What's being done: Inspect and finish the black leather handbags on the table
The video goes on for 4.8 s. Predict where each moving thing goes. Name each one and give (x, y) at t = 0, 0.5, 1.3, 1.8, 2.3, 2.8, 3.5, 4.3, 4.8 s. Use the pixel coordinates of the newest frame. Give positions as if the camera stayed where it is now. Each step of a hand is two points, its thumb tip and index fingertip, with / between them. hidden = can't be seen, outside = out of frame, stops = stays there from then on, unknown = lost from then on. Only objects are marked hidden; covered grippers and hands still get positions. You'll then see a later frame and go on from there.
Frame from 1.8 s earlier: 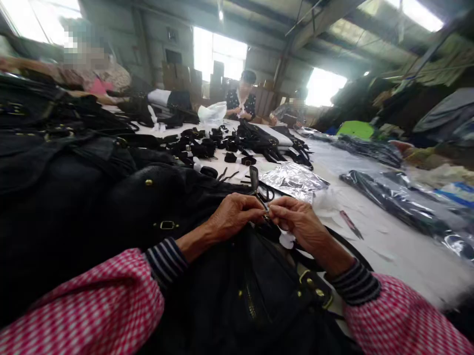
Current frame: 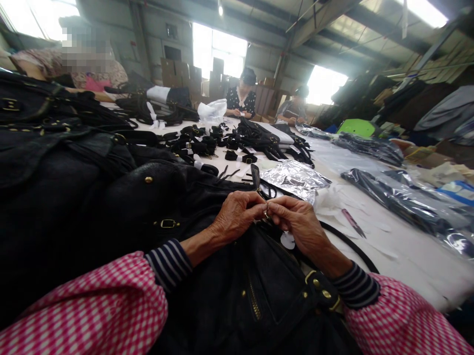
black leather handbag with gold hardware: (222, 271) (221, 272) (235, 303) (247, 319) (250, 307) (229, 274) (227, 268) (279, 328) (204, 270)
small white tag: (288, 240) (287, 240) (296, 229) (281, 224) hidden hidden hidden hidden hidden
left hand: (270, 206)/(268, 213) (264, 207)/(265, 214) (258, 252)/(289, 250) (280, 223)/(283, 242) (293, 226)/(304, 222) (279, 191)/(262, 197) (252, 179)/(248, 184) (336, 258)/(318, 257) unknown
right hand: (269, 203)/(269, 209) (266, 204)/(270, 210) (306, 251)/(295, 235) (290, 234)/(290, 232) unknown

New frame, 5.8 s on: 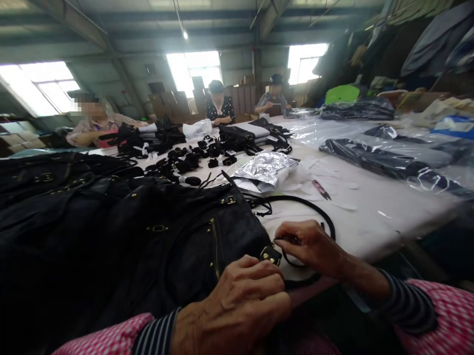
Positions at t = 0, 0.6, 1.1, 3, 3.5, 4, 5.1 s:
black leather handbag with gold hardware: (189, 251) (188, 251) (198, 259) (160, 254) hidden hidden hidden
black leather handbag with gold hardware: (56, 247) (56, 247) (56, 247) outside hidden (45, 320) (88, 267)
left hand: (283, 327)/(273, 327) (297, 341)/(284, 327) (254, 221)/(247, 201) outside unknown
right hand: (275, 242)/(279, 247) (260, 214)/(261, 216) (259, 214)/(254, 215) unknown

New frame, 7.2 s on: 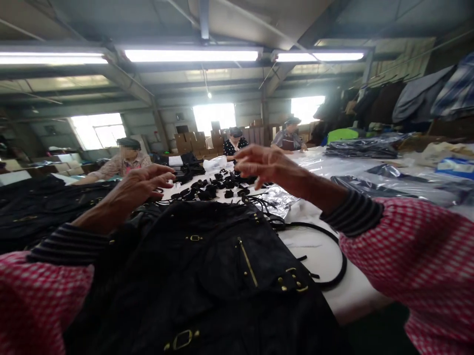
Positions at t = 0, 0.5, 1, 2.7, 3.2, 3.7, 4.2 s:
black leather handbag with gold hardware: (207, 276) (219, 264) (228, 249) (226, 250) (218, 273) stops
left hand: (176, 175)/(174, 174) (263, 205)/(257, 212) (246, 187)/(243, 188) (247, 193)/(246, 186) (257, 230)/(265, 227) (259, 231)/(262, 230) (277, 248)/(266, 243)
right hand: (238, 172)/(234, 165) (266, 231)/(264, 225) (265, 225)/(258, 222) (303, 264)/(306, 271) (300, 262)/(306, 269) (276, 226)/(278, 232) (261, 235)/(258, 237)

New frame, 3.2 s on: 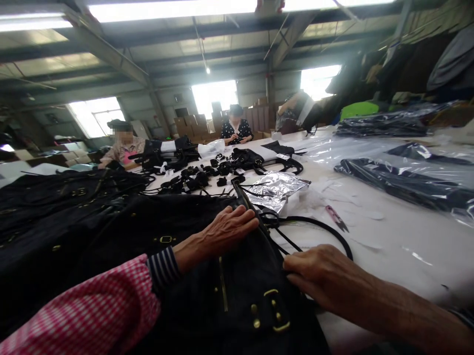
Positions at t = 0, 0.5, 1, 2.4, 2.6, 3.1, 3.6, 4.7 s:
black leather handbag with gold hardware: (193, 281) (194, 274) (196, 277) (202, 265) (192, 280) (188, 293) (193, 268) (200, 263)
left hand: (243, 229)/(254, 226) (245, 231)/(250, 229) (263, 256)/(251, 247) (211, 250)/(215, 255) (216, 247)/(211, 257) (214, 239)/(213, 243) (220, 231)/(222, 231) (223, 230)/(220, 236)
right hand: (292, 275)/(299, 286) (264, 228)/(266, 235) (247, 236)/(244, 237) (224, 232)/(223, 232) (224, 226)/(224, 228) (226, 232)/(229, 234) (223, 231)/(223, 233) (297, 220)/(296, 225)

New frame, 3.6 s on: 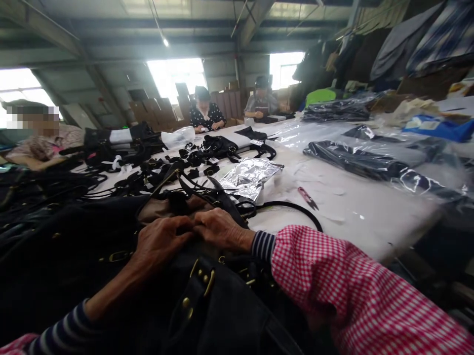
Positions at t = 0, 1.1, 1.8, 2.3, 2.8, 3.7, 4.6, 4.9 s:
black leather handbag with gold hardware: (159, 281) (168, 270) (163, 277) (146, 306) (137, 306) (148, 323) (147, 321) (151, 313)
small green square card: hidden hidden (273, 209) (190, 206) (200, 211) (205, 204) (205, 208) (200, 212)
left hand: (190, 231)/(193, 230) (193, 229)/(191, 237) (191, 234)/(189, 243) (154, 268)/(189, 248) (170, 263)/(166, 259) (196, 232)/(199, 227) (191, 248)/(203, 247) (199, 249)/(210, 247)
right hand: (194, 230)/(195, 232) (272, 205)/(272, 210) (273, 207)/(277, 212) (192, 210)/(201, 213) (200, 211)/(206, 216) (207, 206)/(210, 210) (206, 207)/(210, 212) (205, 211)/(204, 218)

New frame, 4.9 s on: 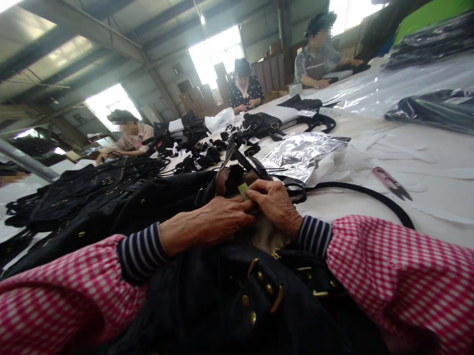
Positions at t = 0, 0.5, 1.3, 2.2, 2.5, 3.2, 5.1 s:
black leather handbag with gold hardware: (207, 271) (208, 271) (203, 280) (202, 225) (207, 216) (213, 206) (224, 212)
left hand: (245, 227)/(255, 226) (231, 218)/(235, 226) (219, 266)/(227, 267) unknown
right hand: (249, 191)/(248, 198) (248, 214)/(259, 221) (244, 221)/(250, 226) (260, 252)/(265, 250) (254, 251)/(259, 250) unknown

